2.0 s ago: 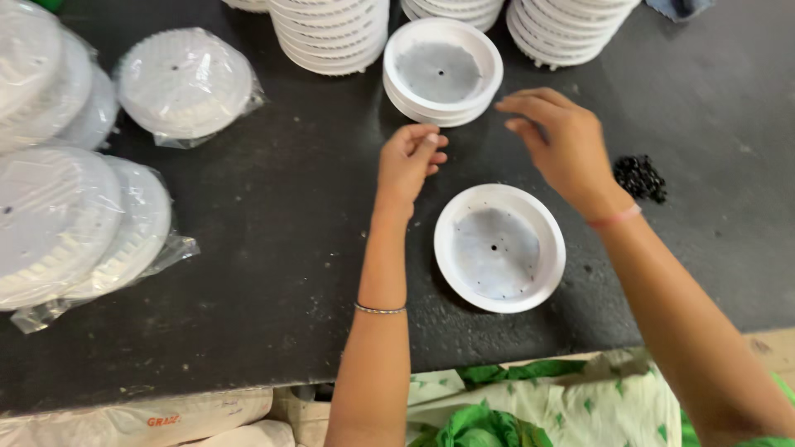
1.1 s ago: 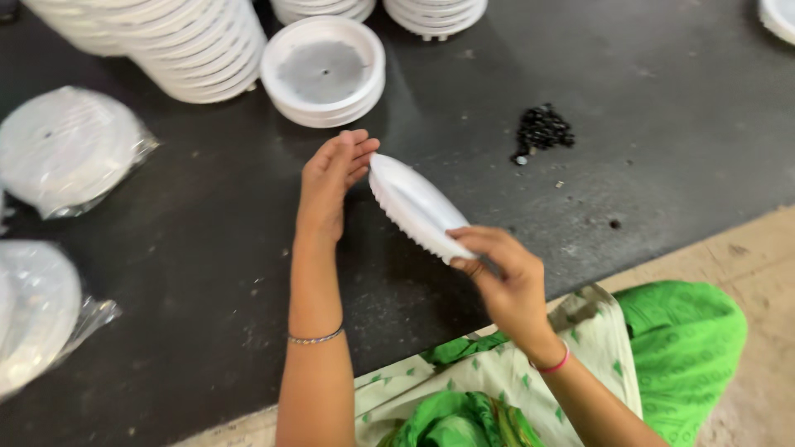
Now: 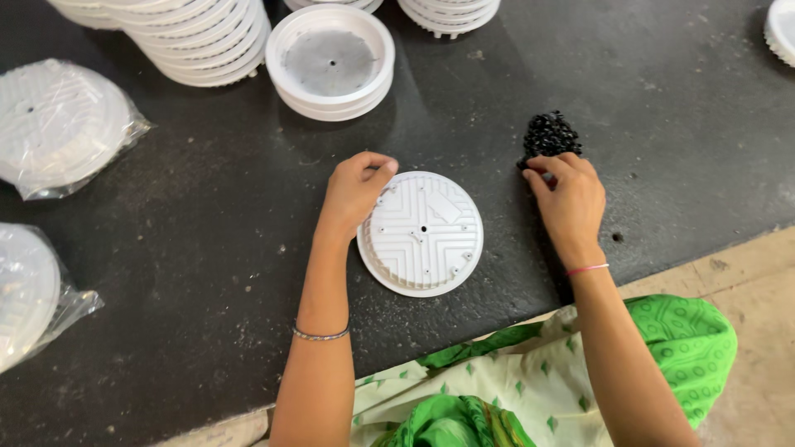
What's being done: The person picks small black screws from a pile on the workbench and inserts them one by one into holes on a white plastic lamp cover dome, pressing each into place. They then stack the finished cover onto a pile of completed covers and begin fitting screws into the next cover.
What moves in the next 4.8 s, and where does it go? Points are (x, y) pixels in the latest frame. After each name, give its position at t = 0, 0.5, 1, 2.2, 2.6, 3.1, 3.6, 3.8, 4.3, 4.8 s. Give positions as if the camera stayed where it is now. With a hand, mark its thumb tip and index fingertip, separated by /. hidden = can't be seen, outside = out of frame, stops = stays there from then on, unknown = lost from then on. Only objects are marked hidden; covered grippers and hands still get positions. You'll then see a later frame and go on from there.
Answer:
small black plug: (525, 163) (439, 215) (421, 227) (420, 231) (418, 217) stops
left hand: (392, 167)/(393, 166) (392, 166)/(390, 165) (392, 165)/(390, 167) (393, 166)/(391, 168) (393, 166)/(391, 168) (392, 166)/(390, 165) (389, 164)/(392, 165) (388, 162)/(392, 164) (390, 164)/(391, 166) (403, 170)/(383, 152)
right hand: (528, 175)/(534, 166) (447, 226)/(443, 214) (426, 236)/(420, 229) (428, 251)/(414, 236) (434, 228)/(425, 215) (422, 237)/(403, 155) (424, 236)/(399, 161) (423, 235)/(395, 166) (437, 197)/(436, 141) (590, 183)/(590, 171)

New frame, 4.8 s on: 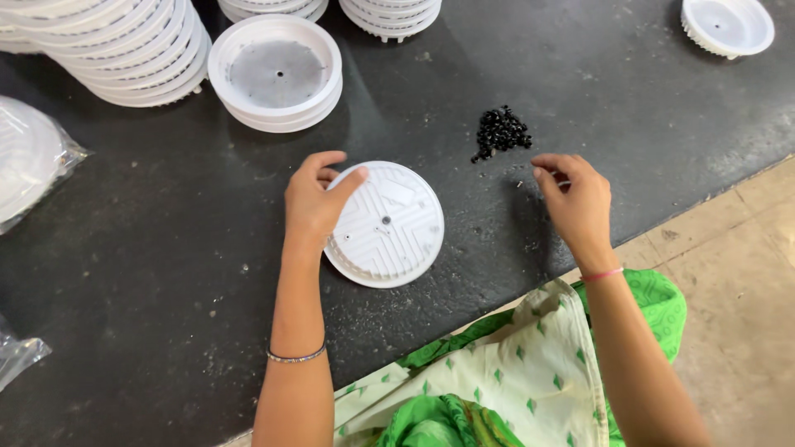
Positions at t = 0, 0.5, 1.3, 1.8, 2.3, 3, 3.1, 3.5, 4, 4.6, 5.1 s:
small metal screw: (519, 185) (516, 186) (434, 229) (433, 229) (431, 229) (435, 227) (433, 227) (431, 229) (437, 211) stops
right hand: (541, 172)/(540, 161) (522, 186)/(526, 180) (438, 234)/(438, 222) (437, 234)/(432, 223) (434, 234)/(429, 223) (438, 235)/(434, 221) (436, 235)/(433, 223) (432, 234)/(433, 223) (439, 214)/(441, 204) (432, 215)/(432, 206) (432, 219)/(430, 205)

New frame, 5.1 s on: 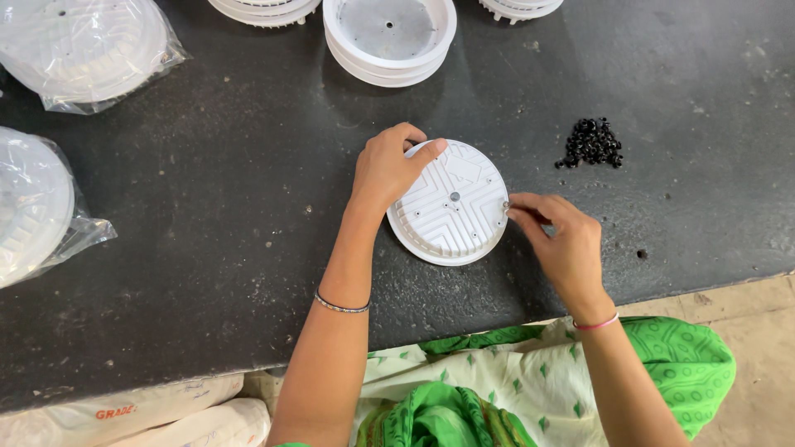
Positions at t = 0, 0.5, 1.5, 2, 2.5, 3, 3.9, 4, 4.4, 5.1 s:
small metal screw: (507, 206) (504, 206) (495, 181) (406, 164) (402, 166) (401, 166) (404, 165) (403, 166) (406, 163) (399, 186)
left hand: (441, 146)/(420, 140) (442, 145)/(420, 142) (411, 134)/(416, 136) (405, 149)/(412, 135) stops
right hand: (511, 211)/(514, 197) (514, 215)/(511, 204) (500, 184)/(504, 172) (417, 172)/(412, 159) (414, 173)/(409, 160) (414, 175)/(407, 165) (415, 172)/(410, 154) (413, 176)/(410, 160) (414, 168)/(412, 156) (406, 191)/(403, 178)

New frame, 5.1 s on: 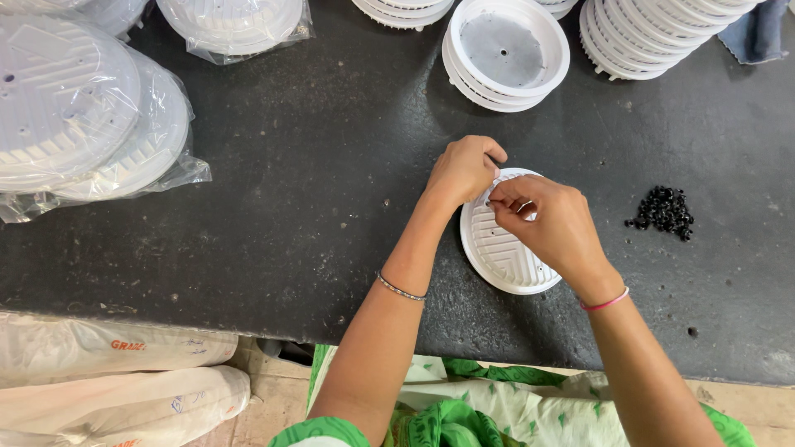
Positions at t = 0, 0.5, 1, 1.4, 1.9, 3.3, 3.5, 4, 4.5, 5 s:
white round lamp cover: (519, 230) (518, 230) (518, 230) (518, 230) (518, 231) (528, 24) (525, 33) stops
pair of white round lamp covers: (231, 11) (231, 11) (231, 11) (231, 11) (231, 11) (231, 11) (231, 11) (231, 11) (247, 3) (437, 159)
clear plastic bag: (235, 19) (235, 19) (235, 19) (235, 19) (235, 19) (235, 19) (235, 19) (235, 19) (253, 6) (442, 160)
left hand: (492, 172)/(499, 159) (489, 172)/(497, 155) (492, 172)/(496, 153) (491, 173)/(496, 154) (501, 174)/(501, 156) (527, 81)/(541, 77) (510, 94)/(532, 83) (394, 71)/(398, 13) (260, 52)/(269, 46) (517, 229)/(530, 218)
right hand: (495, 210)/(495, 197) (494, 210)/(492, 202) (500, 215)/(495, 202) (493, 207)/(494, 195) (537, 199)/(541, 189) (672, 274)/(668, 266) (662, 275)/(658, 268) (644, 245)/(641, 250) (643, 262)/(641, 265) (675, 279)/(674, 279)

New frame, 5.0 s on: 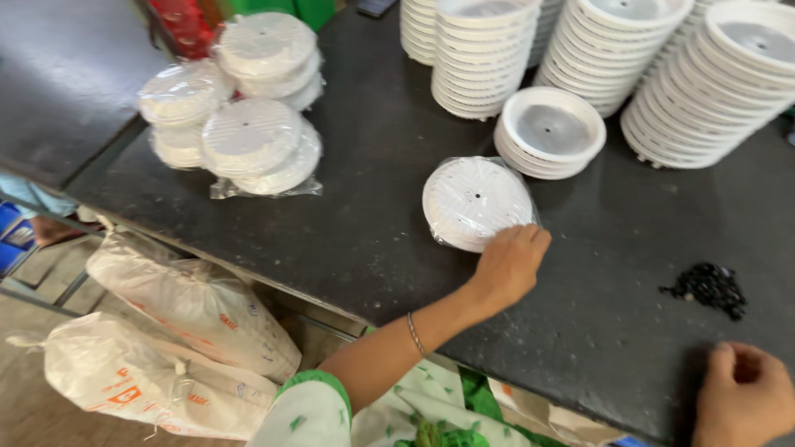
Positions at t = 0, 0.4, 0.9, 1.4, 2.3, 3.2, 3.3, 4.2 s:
pair of white round lamp covers: (477, 204) (524, 226) (514, 226) (613, 255) (629, 282) (608, 271) (606, 273) (615, 282)
clear plastic bag: (481, 205) (528, 233) (521, 233) (612, 255) (630, 281) (610, 275) (608, 276) (610, 283)
left hand: (529, 258)/(539, 249) (531, 259)/(525, 241) (507, 219)/(482, 198) (620, 252)/(632, 216) (647, 287)/(659, 268) (592, 257)/(614, 235) (588, 251)/(611, 231) (629, 225)/(630, 222)
right hand: (728, 364)/(729, 365) (727, 358)/(731, 359) (706, 339)/(715, 330) (626, 277)/(666, 228) (683, 300)/(688, 295) (631, 314)/(634, 313) (625, 306)/(627, 304) (655, 268)/(679, 279)

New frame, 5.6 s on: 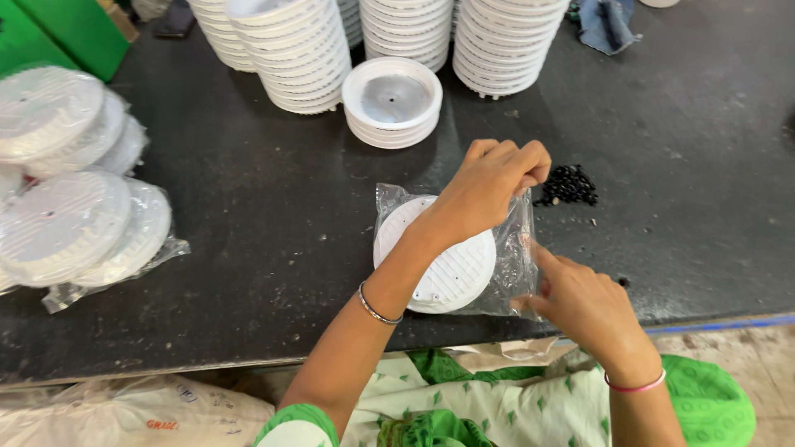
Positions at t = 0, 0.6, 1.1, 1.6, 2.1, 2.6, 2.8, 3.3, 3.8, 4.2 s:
pair of white round lamp covers: (435, 253) (444, 256) (475, 230) (476, 223) stops
clear plastic bag: (462, 251) (476, 257) (388, 230) (383, 236) (477, 353) hidden hidden hidden hidden hidden
left hand: (530, 176)/(538, 177) (379, 209)/(372, 206) (312, 190)/(324, 200) (328, 211)/(333, 212) (469, 344)/(478, 291) (515, 348)/(520, 346) (532, 323)/(535, 318) (525, 308)/(523, 300) (512, 316)/(510, 302) (515, 381)/(517, 360)
right hand: (519, 307)/(528, 243) (501, 256)/(494, 251) (529, 248)/(522, 247) (401, 282)/(422, 195) (489, 351)/(483, 325) (651, 279)/(648, 273) (646, 283)/(645, 279) (633, 286)/(636, 282) (623, 284)/(626, 282) (619, 277)/(621, 274)

